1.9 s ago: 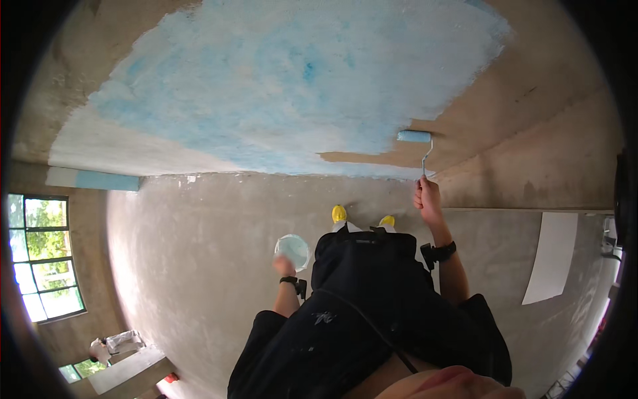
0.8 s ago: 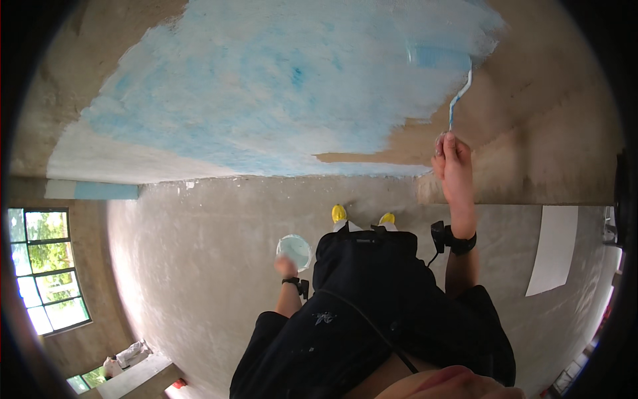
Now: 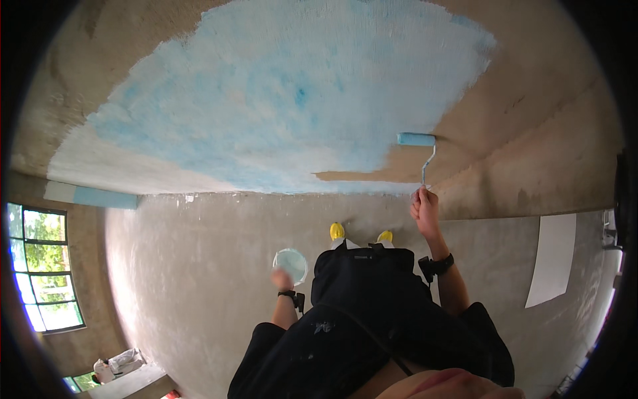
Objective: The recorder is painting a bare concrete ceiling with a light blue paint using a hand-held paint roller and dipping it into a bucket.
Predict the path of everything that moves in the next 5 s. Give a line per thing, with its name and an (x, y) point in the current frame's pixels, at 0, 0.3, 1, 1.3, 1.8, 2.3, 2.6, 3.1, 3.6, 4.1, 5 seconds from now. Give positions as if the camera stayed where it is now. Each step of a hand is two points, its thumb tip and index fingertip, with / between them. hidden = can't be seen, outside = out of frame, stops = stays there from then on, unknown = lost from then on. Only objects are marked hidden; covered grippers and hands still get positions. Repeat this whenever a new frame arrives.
small blue paint roller: (417, 140) (442, 102) (471, 56) (431, 106) (402, 151) (408, 144) (425, 118) (413, 139) (395, 162) (408, 151) (314, 213)
small plastic paint bucket: (290, 267) (289, 266) (293, 269) (292, 273) (292, 270) (283, 267) (274, 250) (277, 227) (287, 224) (289, 221) (294, 224)
left hand: (278, 267)/(283, 266) (279, 267)/(282, 265) (281, 271)/(285, 269) (280, 274)/(283, 274) (282, 272)/(284, 272) (268, 265)/(273, 265) (258, 249)/(266, 249) (255, 219)/(264, 224) (266, 211)/(277, 219) (272, 206)/(282, 215) (279, 200)/(292, 214)
right hand: (424, 186)/(417, 200) (443, 165)/(433, 180) (464, 132)/(449, 149) (429, 164)/(417, 181) (411, 190)/(407, 202) (423, 184)/(419, 197) (442, 175)/(435, 192) (429, 181)/(423, 197) (410, 183)/(408, 192) (431, 189)/(428, 202) (374, 252)/(381, 270)

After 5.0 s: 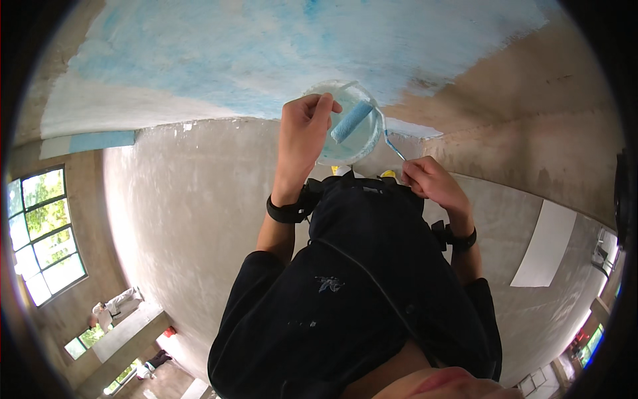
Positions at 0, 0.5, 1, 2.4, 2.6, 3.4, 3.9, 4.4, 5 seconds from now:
small blue paint roller: (352, 121) (359, 118) (361, 121) (371, 105) (375, 106) (385, 105) (381, 105) (371, 108) (377, 105)
small plastic paint bucket: (341, 123) (338, 119) (341, 123) (337, 123) (344, 121) (347, 121) (350, 123) (353, 123) (355, 118)
left hand: (330, 98)/(338, 114) (330, 94)/(337, 110) (329, 96)/(339, 111) (330, 97)/(338, 109) (336, 96)/(344, 110) (344, 94)/(351, 108) (346, 93)/(353, 109) (348, 91)/(354, 108) (349, 86)/(356, 102)
right hand: (406, 165)/(410, 184) (406, 165)/(409, 171) (415, 161)/(420, 162) (416, 157)/(419, 173) (419, 160)/(422, 174) (422, 162)/(424, 176) (409, 161)/(413, 167) (408, 161)/(412, 167) (415, 157)/(416, 169)

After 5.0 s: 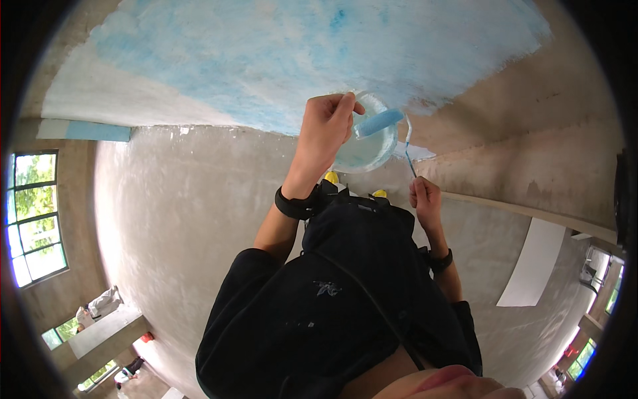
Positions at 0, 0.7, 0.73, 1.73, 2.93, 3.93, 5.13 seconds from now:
small blue paint roller: (379, 123) (379, 121) (375, 121) (443, 90) (470, 92) (453, 80) (425, 109)
small plastic paint bucket: (358, 133) (359, 132) (360, 133) (364, 130) (287, 163) (280, 200) (284, 198)
left hand: (354, 97)/(360, 115) (358, 98)/(365, 115) (359, 97)/(366, 115) (362, 98)/(367, 112) (275, 155)/(282, 160) (267, 197)/(273, 198) (270, 196)/(275, 198)
right hand: (416, 181)/(415, 194) (415, 179)/(415, 192) (413, 179)/(415, 190) (457, 162)/(457, 166) (489, 154)/(489, 151) (457, 143)/(454, 145) (431, 145)/(427, 149)

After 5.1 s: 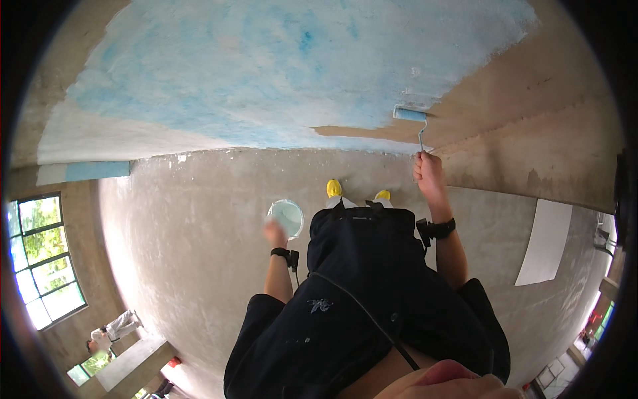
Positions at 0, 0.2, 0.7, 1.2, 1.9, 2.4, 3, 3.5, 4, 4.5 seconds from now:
small blue paint roller: (411, 115) (404, 121) (421, 96) (399, 74) (379, 112) (384, 101) (408, 106) (414, 108) (385, 99) (398, 64)
right hand: (421, 151)/(417, 157) (415, 149)/(412, 153) (443, 149)/(441, 157) (438, 141)/(433, 153) (402, 141)/(399, 146) (397, 149)/(400, 153) (422, 152)/(423, 155) (425, 151)/(426, 154) (412, 149)/(413, 154) (424, 132)/(418, 145)

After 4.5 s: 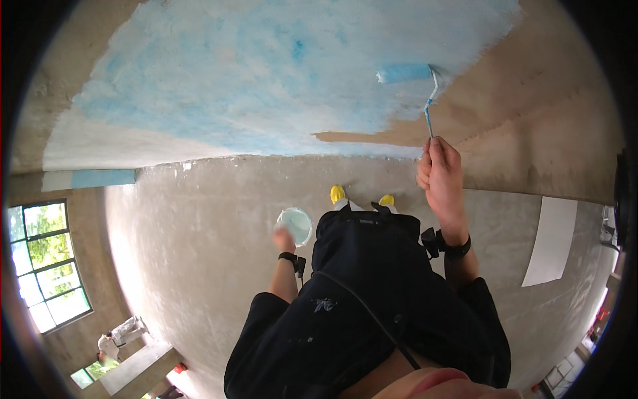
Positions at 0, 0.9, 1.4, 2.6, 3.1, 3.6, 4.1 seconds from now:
small blue paint roller: (406, 73) (427, 69) (416, 111) (401, 113) (427, 78) (430, 73) (416, 100)
right hand: (433, 141)/(427, 154) (451, 143)/(446, 151) (431, 150)/(427, 156) (418, 148)/(417, 151) (453, 142)/(448, 144) (444, 137)/(438, 147) (427, 147)/(423, 157)

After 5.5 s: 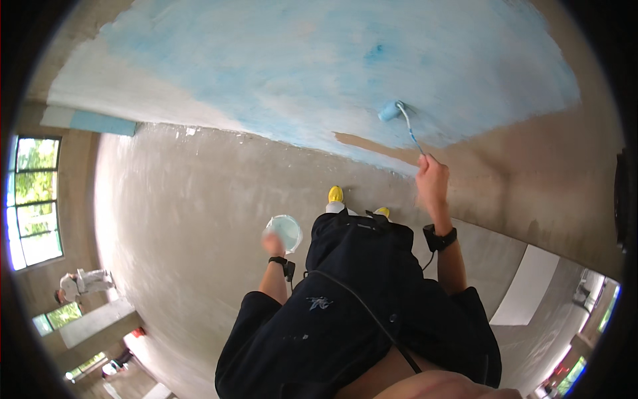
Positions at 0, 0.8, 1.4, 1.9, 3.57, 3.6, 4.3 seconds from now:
small blue paint roller: (391, 111) (374, 123) (450, 138) (416, 124) (431, 132) (431, 132) (438, 130)
small plastic paint bucket: (283, 234) (285, 221) (282, 232) stops
right hand: (422, 157)/(423, 163) (409, 165)/(412, 170) (470, 191)/(468, 197) (439, 181)/(440, 182) (468, 183)/(471, 185) stops

